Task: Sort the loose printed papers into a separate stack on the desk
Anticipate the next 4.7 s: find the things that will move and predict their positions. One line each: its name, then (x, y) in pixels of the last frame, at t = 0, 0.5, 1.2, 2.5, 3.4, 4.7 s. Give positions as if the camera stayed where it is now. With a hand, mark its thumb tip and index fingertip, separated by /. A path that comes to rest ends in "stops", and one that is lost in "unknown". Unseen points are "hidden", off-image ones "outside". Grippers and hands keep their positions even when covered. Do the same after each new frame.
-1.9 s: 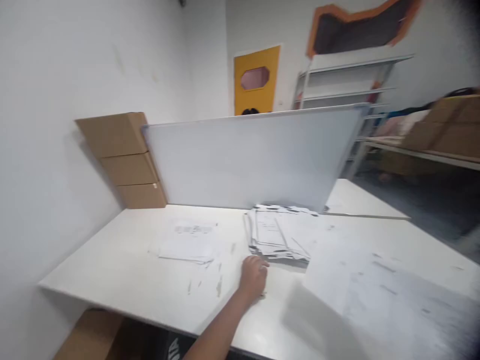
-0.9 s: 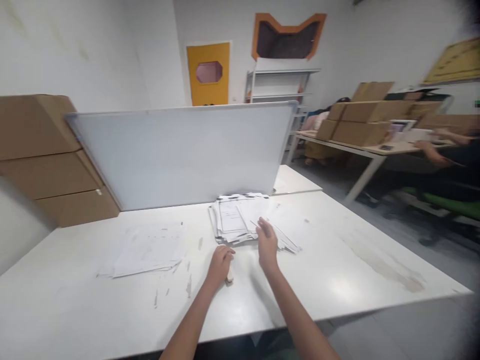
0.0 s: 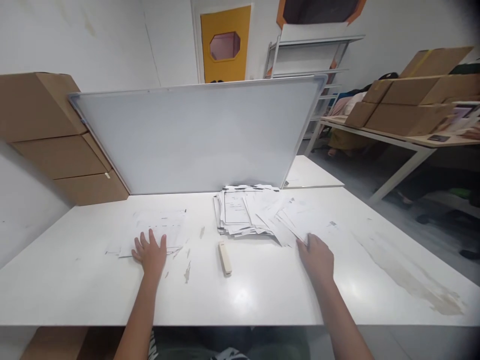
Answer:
printed paper set: (154, 231) (156, 230) (158, 229) (164, 224) stops
paper set with oval stamp: hidden hidden hidden hidden (300, 226) (307, 215)
left hand: (162, 236)/(151, 231) (150, 232)/(139, 228) (138, 251)/(134, 236) (138, 240)/(139, 228) (174, 250)/(175, 242) (263, 261)/(266, 262)
right hand: (301, 240)/(308, 234) (303, 245)/(306, 236) (180, 236)/(184, 227) (299, 219)/(317, 214) (298, 246)/(299, 257) (311, 232)/(300, 219)

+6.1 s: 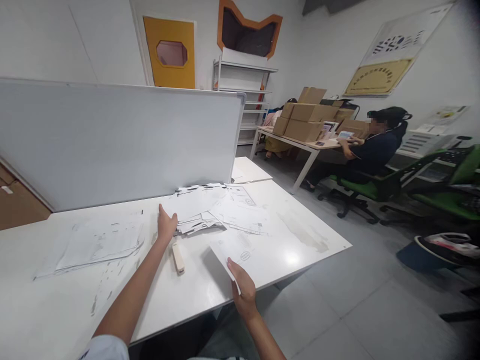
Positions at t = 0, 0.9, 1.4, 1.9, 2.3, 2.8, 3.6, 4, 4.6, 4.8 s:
paper set with oval stamp: (234, 262) (210, 277) (190, 279) (189, 296) (194, 317) (215, 296) (214, 294) (216, 289) stops
left hand: (176, 212)/(165, 204) (178, 290)/(185, 279) (164, 293)/(161, 287) unknown
right hand: (234, 279)/(228, 263) (242, 268)/(258, 246) (220, 275)/(219, 264) (232, 289)/(226, 284) (235, 294)/(230, 293) (234, 273)/(232, 275) (234, 271)/(233, 272) stops

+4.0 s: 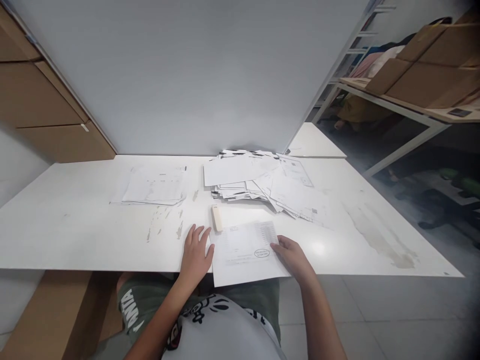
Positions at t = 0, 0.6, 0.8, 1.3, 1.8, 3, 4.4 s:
left hand: (211, 244)/(211, 230) (212, 244)/(212, 232) (213, 243)/(212, 230) (213, 243)/(213, 231) (213, 243)/(214, 231) (211, 241)/(212, 230) (208, 236)/(211, 240)

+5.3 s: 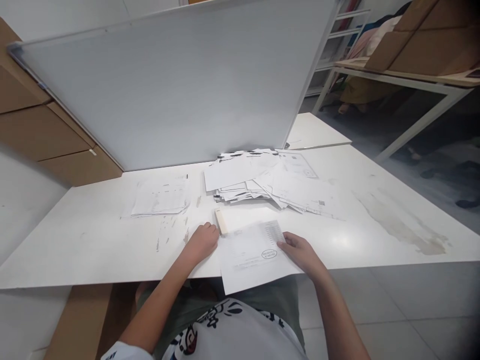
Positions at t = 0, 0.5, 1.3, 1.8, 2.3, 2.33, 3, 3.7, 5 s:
paper set with oval stamp: (257, 256) (258, 258) (257, 258) (256, 259) (256, 259) (256, 259) (256, 252) (259, 254) (186, 193)
left hand: (214, 238)/(216, 241) (211, 237)/(214, 242) (208, 239)/(214, 243) (210, 236)/(213, 241) (210, 236)/(213, 241) (210, 236)/(213, 241) (190, 239)/(191, 243) (238, 233)/(235, 213) (158, 243)/(156, 249)
right hand: (278, 242)/(275, 242) (279, 242)/(276, 243) (278, 242)/(275, 243) (278, 244)/(273, 244) (277, 244)/(275, 246) (278, 244)/(275, 246) (278, 241)/(275, 242) (278, 243)/(275, 242) (228, 198)/(229, 201)

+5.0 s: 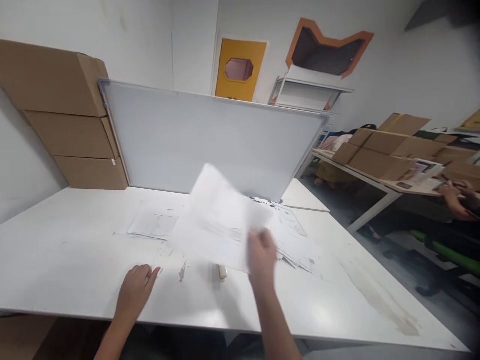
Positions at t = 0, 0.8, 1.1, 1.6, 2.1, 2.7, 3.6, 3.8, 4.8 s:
paper set with oval stamp: (217, 220) (173, 220) stops
paper set with QR code: hidden (295, 241) (295, 241) (294, 236) (262, 279) (251, 298) (268, 307) (270, 308) (258, 297)
left hand: (158, 268)/(152, 275) (158, 263)/(159, 258) (160, 265)/(160, 260) unknown
right hand: (251, 234)/(250, 237) (227, 218)/(235, 207) (283, 248)/(290, 238) (302, 250)/(295, 255) (273, 300)/(265, 287) (258, 337)/(254, 305) (298, 307)/(302, 297) (299, 311)/(305, 294) (281, 302)/(282, 300)

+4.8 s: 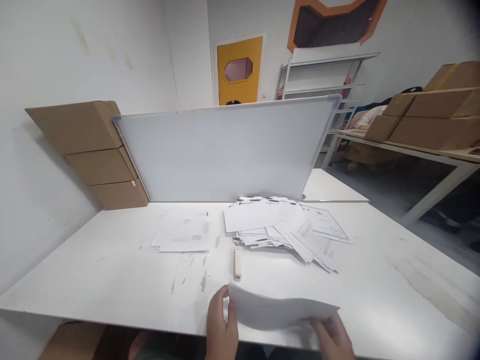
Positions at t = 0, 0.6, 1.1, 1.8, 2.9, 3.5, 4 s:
paper set with QR code: (281, 308) (264, 311) (266, 311) (273, 312) (286, 326) (187, 239) (184, 230)
left hand: (233, 305)/(229, 293) (228, 310)/(217, 284) (225, 301)/(226, 285) (247, 294)/(245, 267) (253, 309)/(231, 274) (172, 238)/(172, 231) (211, 252)/(217, 244)
right hand: (310, 313)/(312, 311) (306, 334)/(311, 328) (305, 329)/(311, 326) (304, 325)/(309, 325) unknown

